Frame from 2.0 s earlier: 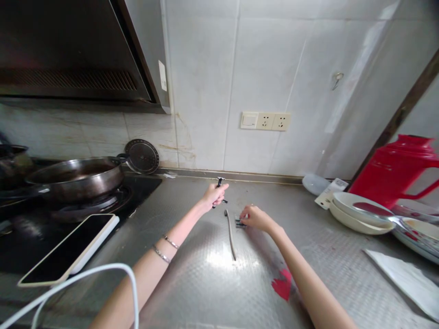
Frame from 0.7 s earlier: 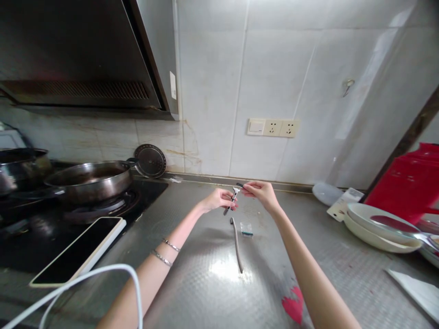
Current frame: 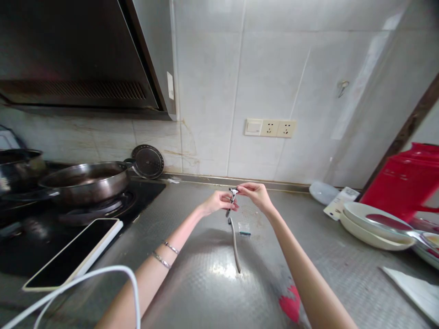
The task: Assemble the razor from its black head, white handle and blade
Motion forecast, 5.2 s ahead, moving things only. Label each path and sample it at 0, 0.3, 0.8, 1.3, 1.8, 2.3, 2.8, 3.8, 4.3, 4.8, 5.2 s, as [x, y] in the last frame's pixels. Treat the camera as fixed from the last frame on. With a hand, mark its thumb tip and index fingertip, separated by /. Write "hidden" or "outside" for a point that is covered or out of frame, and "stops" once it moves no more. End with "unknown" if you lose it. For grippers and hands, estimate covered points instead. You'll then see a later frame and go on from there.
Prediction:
black razor cartridge with green strip: [234, 189] [234, 189] [233, 187] [233, 186] [232, 186] [232, 186] [233, 186] [235, 184] [229, 178] [226, 179] [231, 194]
left hand: [236, 208]/[236, 203] [236, 207]/[236, 203] [235, 206]/[236, 201] [235, 205]/[236, 200] [235, 204]/[236, 199] [235, 204]/[236, 199] [236, 203]/[236, 199] [241, 201]/[240, 198] [232, 190]/[234, 188] [230, 189]/[233, 185] [211, 188]/[213, 188]
right hand: [239, 188]/[237, 189] [239, 188]/[237, 189] [238, 186]/[235, 183] [238, 184]/[236, 183] [237, 185]/[235, 183] [238, 185]/[235, 183] [238, 186]/[236, 184] [242, 183]/[240, 182] [244, 182]/[242, 189] [227, 197]/[225, 204] [231, 207]/[236, 218]

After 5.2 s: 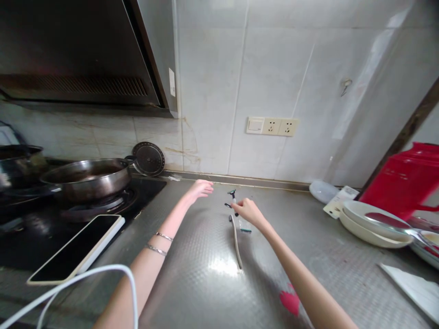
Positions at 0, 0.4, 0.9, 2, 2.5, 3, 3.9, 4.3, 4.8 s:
black and silver razor handle: [235, 206] [225, 227] [224, 233] [231, 236] stops
black razor cartridge with green strip: [232, 192] [223, 216] [222, 217] [222, 217] [222, 217] [222, 217] [222, 217] [222, 217] hidden
black razor cartridge with green strip: [228, 205] [228, 205] [228, 205] [228, 205] [229, 205] [231, 202] [231, 217] [243, 209] [248, 222]
left hand: [213, 186]/[214, 186] [199, 182]/[201, 182] [199, 184]/[202, 185] [222, 201]/[225, 197] [226, 204]/[225, 209] [227, 204]/[226, 209] [226, 219]/[228, 222] [232, 214]/[235, 212] [244, 237]/[245, 216]
right hand: [232, 204]/[238, 215] [228, 230]/[231, 232] [223, 229]/[229, 232] [260, 211]/[261, 222] [259, 211]/[261, 222] [255, 209]/[253, 212] [236, 220]/[231, 216] [249, 212]/[247, 211] [254, 223]/[252, 223]

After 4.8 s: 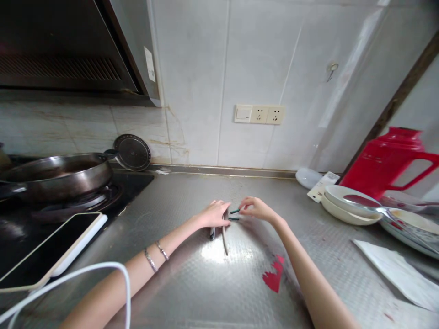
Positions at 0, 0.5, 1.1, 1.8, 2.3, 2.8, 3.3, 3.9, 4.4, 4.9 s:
black and silver razor handle: [212, 231] [212, 231] [212, 231] [210, 226] [256, 211] [284, 218] [287, 221] stops
black razor cartridge with green strip: hidden hidden hidden [211, 208] [249, 195] [275, 205] stops
white toothbrush: [224, 235] [224, 235] [224, 235] [224, 235] [224, 235] [226, 233] [247, 226] [304, 219] [301, 225] [311, 237]
left hand: [231, 226]/[232, 205] [230, 222]/[233, 206] [231, 216]/[232, 201] [201, 196]/[198, 204] [217, 224]/[209, 232] [225, 231]/[220, 234] [239, 226]/[235, 231] [237, 225]/[232, 208] [232, 221]/[231, 204] [238, 222]/[238, 204]
right hand: [240, 212]/[239, 212] [240, 214]/[237, 213] [240, 209]/[239, 210] [213, 226]/[215, 231] [255, 210]/[261, 222] [281, 217]/[287, 225] [250, 212]/[254, 227] [291, 208]/[295, 219] [289, 215]/[294, 220] [275, 217]/[273, 209]

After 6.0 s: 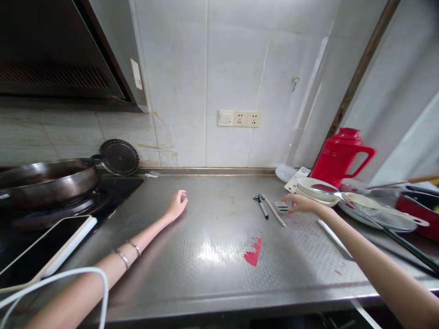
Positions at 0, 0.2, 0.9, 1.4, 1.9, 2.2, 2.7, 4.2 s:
black and silver razor handle: [263, 207] [263, 207] [263, 207] [263, 207] [263, 207] [263, 207] hidden [215, 201]
black razor cartridge with green strip: [257, 196] [257, 196] [257, 196] [257, 196] [257, 196] [257, 196] hidden [211, 188]
left hand: [185, 198]/[186, 193] [184, 198]/[185, 194] [188, 204]/[188, 202] [189, 206]/[188, 210] [188, 207]/[188, 210] [189, 206]/[188, 210] [189, 206]/[188, 210] [222, 212]/[213, 216]
right hand: [290, 212]/[282, 202] [290, 213]/[282, 205] [254, 194]/[258, 199] [226, 206]/[228, 211] [227, 206]/[229, 211] [227, 206]/[229, 211] [249, 196]/[251, 198] [216, 199]/[216, 201]

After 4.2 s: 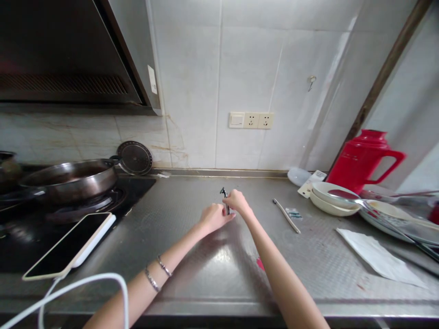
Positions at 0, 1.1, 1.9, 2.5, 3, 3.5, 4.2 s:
black and silver razor handle: [226, 203] [214, 208] stops
black razor cartridge with green strip: [222, 190] [212, 198] stops
black razor cartridge with green strip: [294, 214] [294, 214] [294, 214] [294, 214] [295, 212] [295, 212] [246, 210]
clear plastic blade case: [294, 213] [294, 213] [294, 213] [294, 213] [294, 212] [294, 211] [246, 210]
white toothbrush: [287, 216] [287, 216] [236, 212] [226, 214] stops
left hand: [234, 215]/[224, 218] [215, 217]/[211, 220] [216, 215]/[212, 219] [218, 213]/[212, 220] [201, 198]/[198, 204] [206, 195]/[203, 201] [246, 219]/[240, 206]
right hand: [227, 201]/[228, 204] [291, 217]/[293, 218] [237, 216]/[238, 221] [227, 216]/[230, 222] [301, 219]/[290, 207] [302, 218]/[290, 205] [255, 217]/[241, 198]

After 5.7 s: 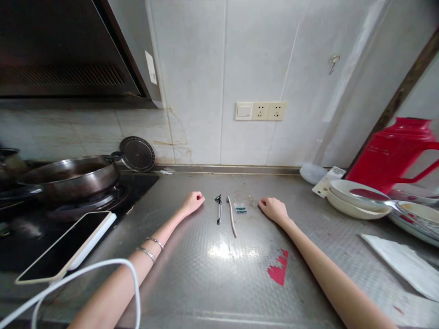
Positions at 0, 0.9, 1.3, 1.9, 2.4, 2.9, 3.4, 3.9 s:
black and silver razor handle: [219, 211] [219, 211] [219, 208] [208, 198] [207, 199] [207, 198] [215, 188] [215, 188]
black razor cartridge with green strip: [217, 197] [217, 197] [219, 196] [213, 189] [212, 190] [214, 187] [221, 181] [224, 179]
left hand: [203, 198]/[203, 203] [205, 200]/[204, 203] [224, 206]/[218, 208] [212, 188]/[215, 195] [210, 189]/[211, 197] [211, 186]/[212, 195] [219, 186]/[217, 198] [219, 186]/[217, 198]
right hand: [261, 202]/[263, 208] [261, 202]/[264, 209] [261, 202]/[263, 208] [261, 202]/[264, 209] [261, 202]/[264, 209] [261, 202]/[264, 210] [226, 179]/[223, 182] [225, 178]/[222, 182]

